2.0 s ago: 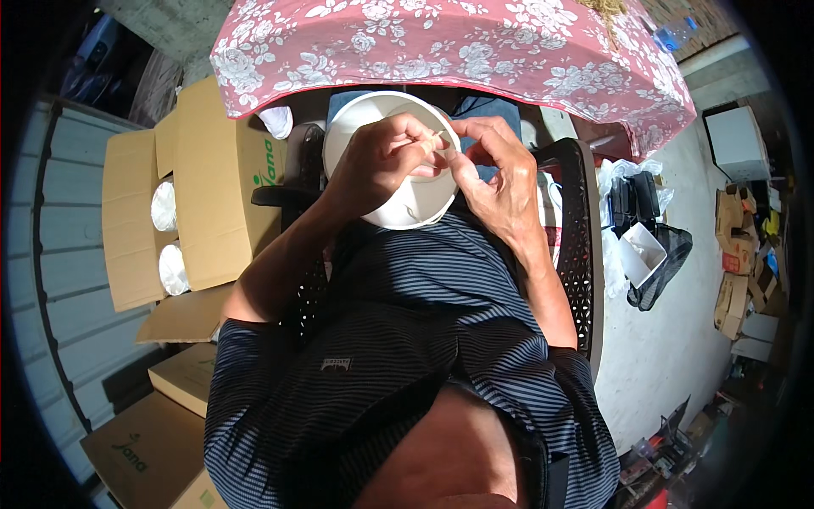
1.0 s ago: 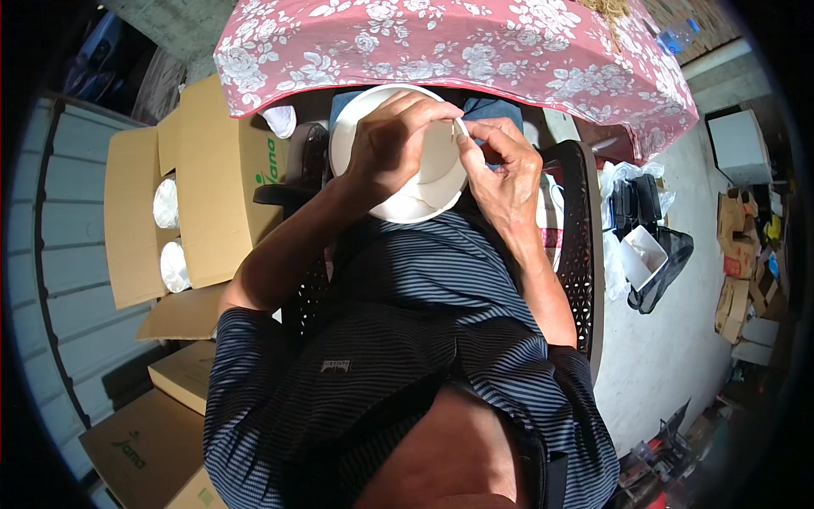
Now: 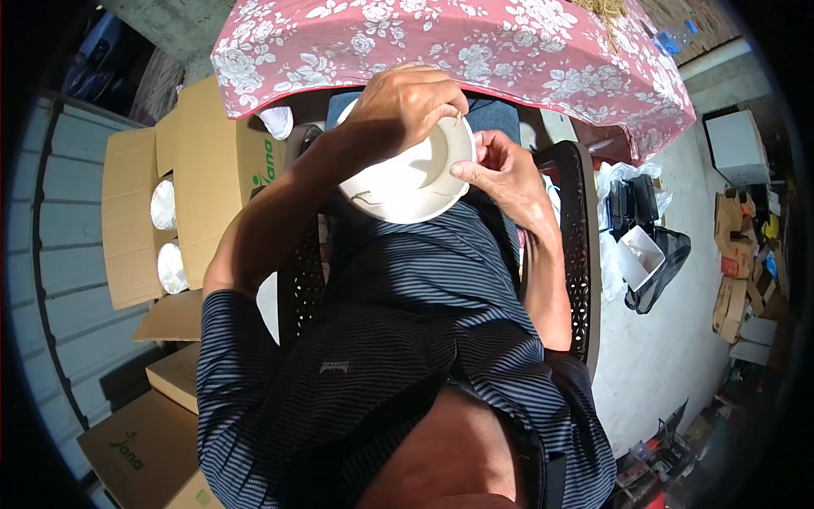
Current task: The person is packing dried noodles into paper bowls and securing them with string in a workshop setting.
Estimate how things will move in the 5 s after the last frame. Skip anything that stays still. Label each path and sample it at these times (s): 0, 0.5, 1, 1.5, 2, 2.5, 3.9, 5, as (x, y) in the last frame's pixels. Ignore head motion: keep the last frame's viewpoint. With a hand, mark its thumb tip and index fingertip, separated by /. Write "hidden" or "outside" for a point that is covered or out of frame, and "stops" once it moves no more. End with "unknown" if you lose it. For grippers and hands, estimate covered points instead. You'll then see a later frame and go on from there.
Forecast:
orange paper bowl with white inside: (407, 159) (414, 173) (423, 179) (421, 184) (419, 178) (423, 174) (439, 162) (440, 158)
piece of tan twine: (455, 122) (439, 121) (474, 121) (478, 131) (479, 124) (486, 127) (467, 127) (465, 146)
left hand: (450, 110)/(456, 107) (426, 113)/(431, 109) (450, 123)/(449, 121) (460, 147)/(457, 147) (469, 124)/(466, 128) (462, 134)/(474, 110) (463, 131)/(469, 110) (452, 139)/(457, 129)
right hand: (455, 162)/(464, 147) (470, 154)/(477, 160) (487, 127)/(481, 136) (495, 119)/(487, 128) (454, 164)/(472, 131) (478, 143)/(481, 140) (469, 142)/(468, 139) (471, 150)/(476, 148)

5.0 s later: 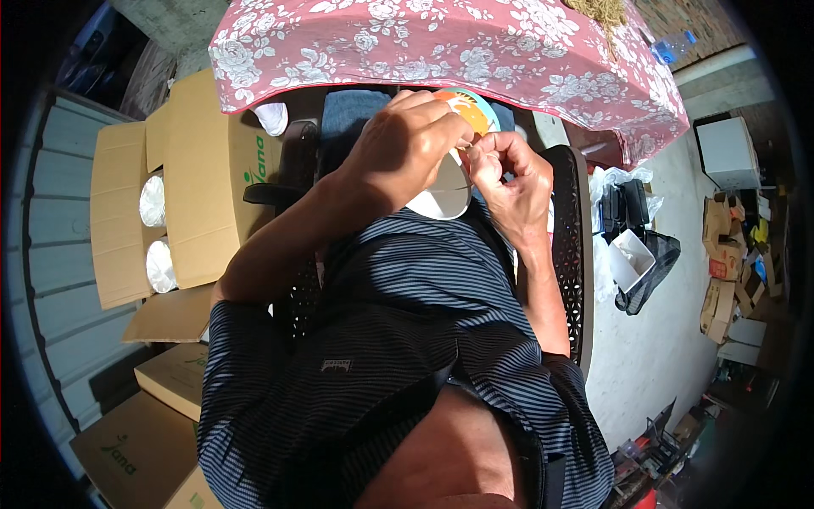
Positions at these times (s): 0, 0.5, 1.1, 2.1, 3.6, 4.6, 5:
orange paper bowl with white inside: (441, 159) (438, 157) (443, 159) (452, 162) (485, 161) outside hidden
piece of tan twine: (467, 148) (471, 142) (478, 152) (501, 165) (546, 154) hidden hidden
left hand: (455, 140)/(461, 130) (459, 133)/(457, 130) (469, 152)/(474, 127) (494, 152)/(499, 134) (496, 108)/(504, 101) unknown
right hand: (472, 152)/(477, 150) (474, 155)/(479, 145) (486, 147)/(487, 148) (528, 135)/(517, 126) (583, 127)/(579, 118) outside unknown

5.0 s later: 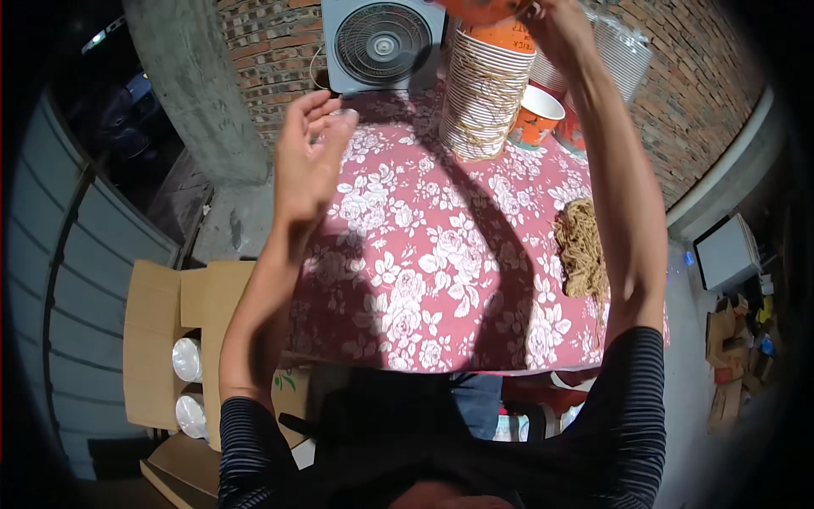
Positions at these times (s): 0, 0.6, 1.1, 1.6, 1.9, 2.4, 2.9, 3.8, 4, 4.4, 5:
orange paper bowl with white inside: (535, 117) (535, 117) (545, 101) (498, 252) (489, 271) stops
piece of tan twine: hidden hidden hidden hidden hidden hidden (594, 316) (584, 342) (546, 352) (506, 372) (531, 364)
left hand: (341, 115)/(319, 97) outside (527, 6)/outside (485, 321)/(479, 303) (491, 328)/(492, 315) (492, 360)/(503, 345) (530, 392)/(537, 375) (566, 361)/(562, 364) (502, 405)/(504, 408) (406, 456)/(412, 452) (447, 410)/(443, 411)
right hand: outside (525, 65)/(523, 74) (557, 102)/(559, 106) (525, 313)/(528, 294) (592, 318)/(594, 317) (601, 323)/(599, 327) (591, 340)/(585, 347) (602, 324)/(596, 324) (615, 312)/(612, 309) (514, 392)/(514, 367) (463, 421)/(463, 408)

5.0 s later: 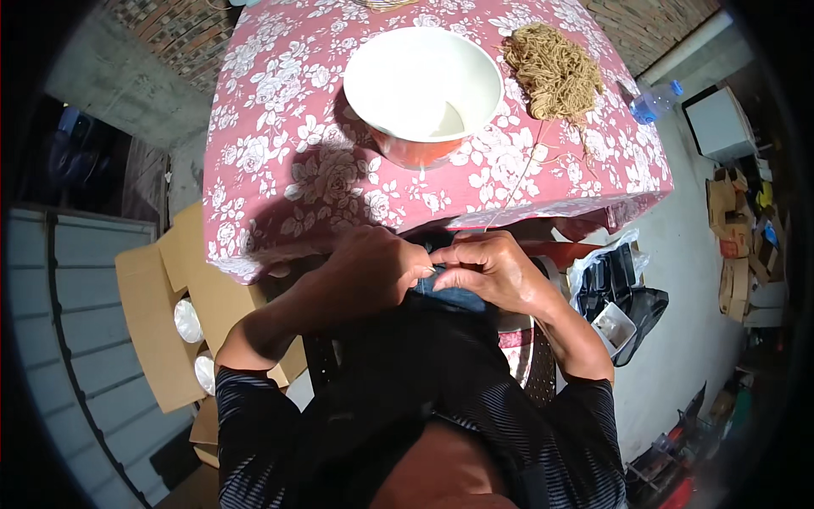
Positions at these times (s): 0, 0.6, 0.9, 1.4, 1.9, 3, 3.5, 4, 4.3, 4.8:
orange paper bowl with white inside: (422, 95) (422, 95) (422, 95) (436, 196) (398, 334) (378, 334) stops
piece of tan twine: (509, 201) (514, 196) (512, 197) (529, 191) (454, 317) (426, 350) (425, 371) (431, 358) (429, 351) (425, 352)
left hand: (416, 275)/(413, 277) (411, 281)/(411, 282) (438, 263)/(437, 241) (420, 216)/(425, 177) (387, 338)/(391, 319) (406, 357)/(410, 348) (407, 357)/(406, 356) (400, 351)/(400, 340) (407, 356)/(397, 328) (410, 360)/(404, 330)
right hand: (438, 285)/(435, 268) (440, 276)/(428, 261) (476, 243)/(471, 251) (560, 213)/(544, 214) (433, 324)/(427, 322) (430, 352)/(429, 346) (418, 364)/(413, 351) (436, 348)/(436, 345) (434, 349)/(436, 347) (432, 352)/(435, 352)

